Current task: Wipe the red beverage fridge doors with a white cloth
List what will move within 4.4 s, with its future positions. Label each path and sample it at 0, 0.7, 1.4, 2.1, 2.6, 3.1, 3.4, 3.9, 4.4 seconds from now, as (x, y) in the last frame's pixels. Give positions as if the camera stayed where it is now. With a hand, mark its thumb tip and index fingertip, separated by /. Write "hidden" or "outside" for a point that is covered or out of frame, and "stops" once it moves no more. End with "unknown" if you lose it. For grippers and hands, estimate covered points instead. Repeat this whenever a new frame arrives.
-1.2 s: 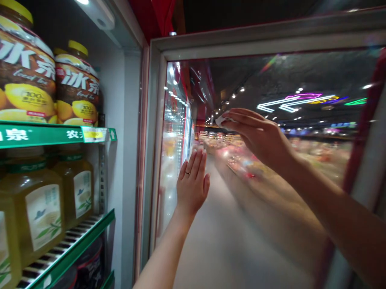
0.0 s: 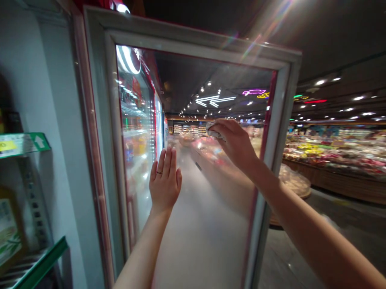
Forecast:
white cloth: (212, 130) (237, 129) (241, 125) (253, 128) (260, 132) (260, 138) (252, 138) (249, 140) (242, 141)
left hand: (177, 169)/(174, 151) (227, 169)/(234, 150) (222, 166)/(230, 151) (228, 166)/(238, 150) (241, 168)/(250, 153) (241, 169)/(250, 153) (242, 169)/(251, 153) (233, 171)/(242, 153) (220, 171)/(228, 155)
right hand: (217, 135)/(206, 132) (239, 131)/(229, 129) (244, 129)/(234, 126) (255, 131)/(245, 127) (262, 137)/(253, 134) (262, 142)/(253, 136) (258, 143)/(248, 137) (254, 145)/(245, 140) (245, 146)/(236, 141)

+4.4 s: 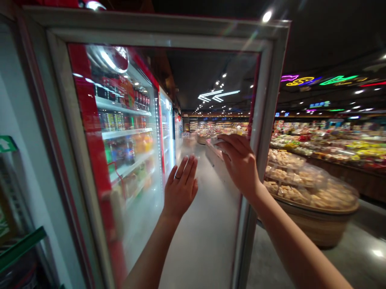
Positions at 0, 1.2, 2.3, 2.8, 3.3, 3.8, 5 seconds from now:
white cloth: (218, 143) (198, 145) (173, 147) (159, 148) (144, 148) (130, 147) (100, 137)
left hand: (194, 178)/(197, 160) (166, 186)/(162, 168) (144, 193)/(133, 176) (145, 194)/(138, 176) (146, 195)/(141, 175) (147, 195)/(144, 175) (131, 195)/(121, 172)
right hand: (223, 149)/(209, 143) (201, 149)/(188, 144) (176, 148)/(163, 144) (160, 150)/(150, 148) (149, 152)/(136, 150) (136, 152)/(124, 151) (106, 144)/(93, 142)

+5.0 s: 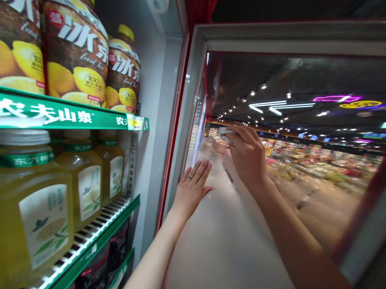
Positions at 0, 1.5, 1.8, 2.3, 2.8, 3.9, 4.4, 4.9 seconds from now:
white cloth: (224, 132) (203, 122) (192, 131) (192, 143) (192, 151) (236, 155) (245, 156) (258, 156)
left hand: (212, 187)/(210, 164) (202, 185)/(207, 169) (200, 186)/(205, 169) (199, 187)/(204, 170) (198, 187)/(204, 171) (225, 209)/(224, 182) (225, 207)/(224, 181) (234, 203)/(234, 181)
right hand: (227, 138)/(215, 134) (206, 129)/(195, 126) (199, 136)/(187, 133) (199, 150)/(188, 147) (196, 156)/(187, 153) (240, 160)/(228, 155) (250, 161)/(239, 156) (262, 163)/(253, 158)

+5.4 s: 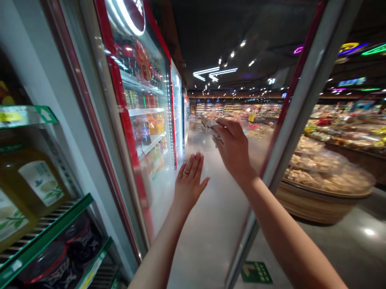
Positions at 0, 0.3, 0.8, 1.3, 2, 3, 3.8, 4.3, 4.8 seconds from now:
white cloth: (213, 128) (226, 133) (238, 129) (257, 125) (268, 129) (283, 139) (273, 148) (269, 145) (269, 144)
left hand: (209, 177)/(202, 156) (211, 176)/(202, 156) (229, 172)/(221, 151) (239, 173)/(226, 150) (254, 175)/(246, 153) (251, 176)/(246, 153) (252, 177)/(248, 155) (251, 175)/(249, 155) (249, 175)/(250, 157)
right hand: (216, 134)/(206, 130) (229, 138)/(220, 134) (241, 136)/(231, 129) (259, 132)/(249, 123) (273, 136)/(261, 129) (282, 142)/(272, 143) (276, 152)/(266, 151) (270, 151)/(260, 149) (271, 150)/(259, 148)

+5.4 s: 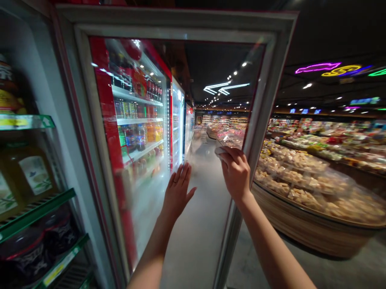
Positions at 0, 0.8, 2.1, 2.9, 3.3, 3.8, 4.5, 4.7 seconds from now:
white cloth: (221, 152) (201, 159) (170, 154) (168, 154) (150, 156) (138, 156) (130, 150) (120, 152)
left hand: (193, 184)/(190, 166) (178, 185)/(171, 167) (159, 191)/(152, 170) (154, 191)/(149, 171) (146, 189)/(143, 169) (147, 191)/(145, 170) (140, 192)/(137, 171) (126, 188)/(119, 169)
right hand: (223, 158)/(213, 152) (203, 163)/(195, 158) (173, 157)/(165, 154) (171, 158)/(164, 156) (151, 158)/(144, 157) (141, 158)/(133, 158) (132, 153)/(125, 153) (121, 156)/(113, 154)

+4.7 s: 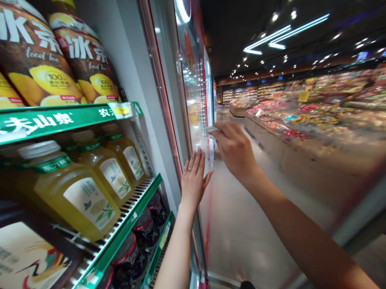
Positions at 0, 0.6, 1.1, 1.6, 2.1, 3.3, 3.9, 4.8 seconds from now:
white cloth: (212, 131) (198, 131) (190, 130) (193, 138) (195, 142) (214, 138) (232, 142) (258, 137)
left hand: (209, 170)/(203, 151) (210, 171)/(203, 153) (211, 173)/(203, 154) (210, 173)/(203, 154) (212, 181)/(206, 162) (210, 179)/(204, 161) (232, 177)/(229, 156) (237, 176)/(229, 158)
right hand: (215, 136)/(204, 135) (202, 135)/(193, 135) (195, 134)/(187, 134) (197, 142)/(191, 142) (198, 148)/(192, 145) (217, 143)/(207, 140) (236, 147)/(224, 143) (261, 141)/(250, 140)

